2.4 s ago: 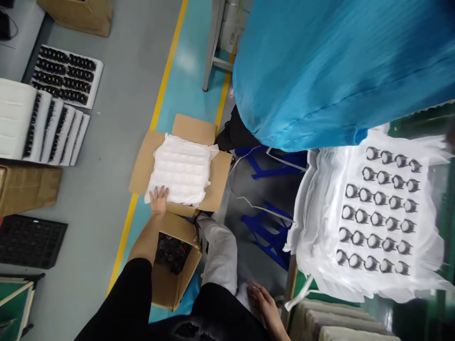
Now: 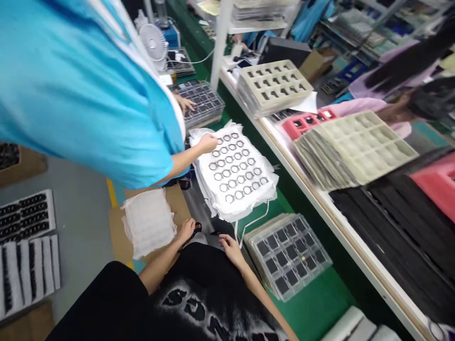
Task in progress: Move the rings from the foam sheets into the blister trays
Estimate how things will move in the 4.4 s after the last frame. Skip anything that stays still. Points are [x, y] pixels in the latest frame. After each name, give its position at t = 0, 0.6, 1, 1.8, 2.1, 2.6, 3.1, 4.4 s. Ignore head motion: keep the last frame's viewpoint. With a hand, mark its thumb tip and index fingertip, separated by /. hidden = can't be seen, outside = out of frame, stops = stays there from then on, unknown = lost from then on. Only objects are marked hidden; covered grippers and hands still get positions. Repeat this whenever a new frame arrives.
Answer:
black ring: hidden hidden hidden [270, 201] [309, 220] [304, 221] stops
black ring: hidden hidden hidden [296, 222] [319, 235] [314, 235] stops
left hand: [195, 223]/[197, 226] [226, 193]/[224, 193] [235, 185]/[233, 185] [270, 203]/[267, 203] [308, 223]/[301, 222] [295, 225]/[290, 225] [271, 202]/[272, 199] [252, 172]/[250, 175]
right hand: [221, 238]/[218, 237] [234, 205]/[230, 203] [242, 196]/[238, 197] [295, 224]/[290, 222] [319, 237]/[313, 234] [307, 246]/[299, 243] [290, 230]/[287, 222] [260, 188]/[254, 188]

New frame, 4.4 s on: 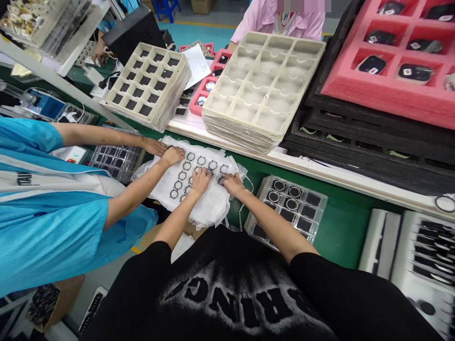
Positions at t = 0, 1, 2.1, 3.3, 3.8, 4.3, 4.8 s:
black ring: hidden [245, 185] [270, 208] stops
black ring: [222, 180] [286, 213] stops
black ring: hidden hidden hidden hidden hidden [220, 199] [265, 231]
black ring: hidden hidden hidden hidden hidden [236, 184] [278, 238]
left hand: [208, 177]/[210, 178] [244, 192]/[242, 190] [263, 228]/[267, 222] [202, 173]/[201, 174] [199, 172]/[200, 173] [217, 203]/[218, 205] [264, 233]/[260, 235]
right hand: [225, 184]/[222, 186] [292, 224]/[285, 221] [279, 229]/[274, 224] [215, 165]/[216, 167] [205, 163]/[204, 166] [240, 191]/[237, 188] [283, 248]/[278, 245]

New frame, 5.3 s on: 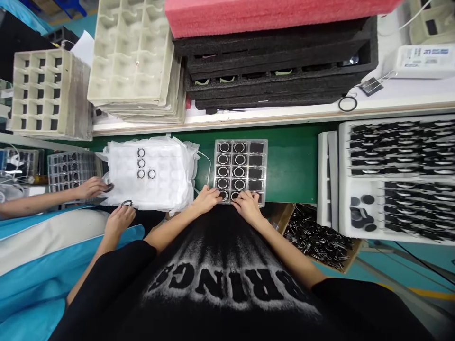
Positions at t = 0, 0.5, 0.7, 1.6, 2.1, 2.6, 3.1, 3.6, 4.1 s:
white foam sheet: [148, 173] [148, 173] [148, 173] [148, 173] [148, 173] [148, 173] [148, 173] [148, 173] [136, 178]
left hand: [218, 198]/[219, 200] [251, 190]/[250, 192] [252, 191]/[252, 191] [166, 184]/[165, 181] [182, 189]/[177, 188] [181, 193]/[179, 193] [181, 194]/[179, 193] [178, 197]/[174, 193] [157, 197]/[154, 194]
right hand: [232, 201]/[233, 203] [258, 203]/[258, 204] [253, 205]/[252, 201] [236, 202]/[238, 202] [227, 203]/[228, 203] [184, 189]/[185, 184] [181, 183]/[183, 183] [178, 184]/[177, 183] unknown

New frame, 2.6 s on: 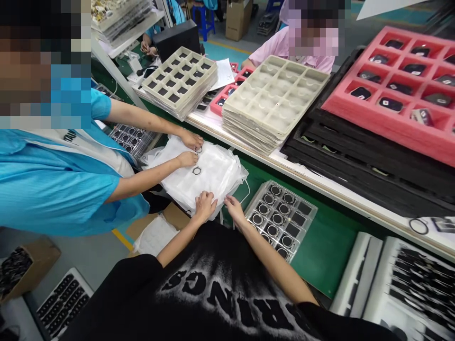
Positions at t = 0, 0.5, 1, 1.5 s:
white foam sheet: [200, 172] [200, 172] [200, 172] [190, 164]
left hand: [216, 200]/[213, 199] [216, 201]/[213, 199] [212, 202]/[211, 196] [205, 191]/[204, 187]

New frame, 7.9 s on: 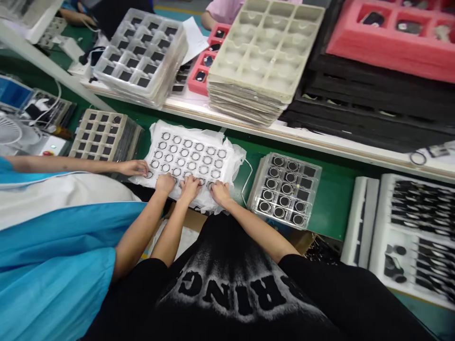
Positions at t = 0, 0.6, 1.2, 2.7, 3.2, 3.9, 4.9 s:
beige blister tray: [267, 47] [267, 47] [267, 47] [267, 47] [267, 47] [267, 47] [292, 162]
black ring: [211, 186] [278, 190] [298, 190] [295, 191] [295, 191] [295, 191] hidden
black ring: hidden [199, 178] [201, 175] [308, 180] [308, 180] [308, 180] hidden
left hand: [173, 181]/[174, 184] [171, 172]/[169, 177] [174, 168]/[176, 173] [307, 192]/[306, 184] [307, 201]/[303, 198] [310, 139]/[303, 129] [300, 227]/[307, 221]
right hand: [211, 189]/[211, 189] [281, 192]/[276, 191] [306, 195]/[300, 196] [314, 174]/[305, 171] [317, 196]/[307, 194] [314, 191]/[307, 182] [340, 185]/[319, 164]

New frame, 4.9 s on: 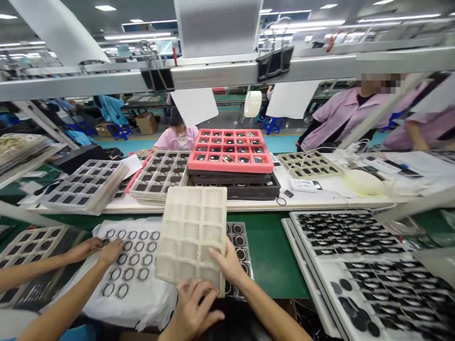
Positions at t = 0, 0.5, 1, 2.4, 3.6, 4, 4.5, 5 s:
beige blister tray: [193, 237] [220, 262] [228, 257] stops
black ring: hidden hidden hidden [150, 263] [205, 229] [214, 226] stops
black ring: hidden hidden hidden [161, 268] [217, 226] [226, 227] stops
left hand: [215, 303]/[215, 293] [194, 263]/[192, 256] [204, 266]/[203, 252] [153, 267]/[151, 267] [206, 234]/[205, 234] [217, 232]/[216, 232] [214, 236]/[214, 238] [202, 251]/[202, 242]
right hand: [213, 248]/[210, 233] [239, 268]/[239, 249] [250, 266]/[252, 250] [163, 272]/[164, 272] [216, 230]/[216, 229] [228, 232]/[226, 232] [229, 246]/[226, 244] [218, 247]/[215, 241]

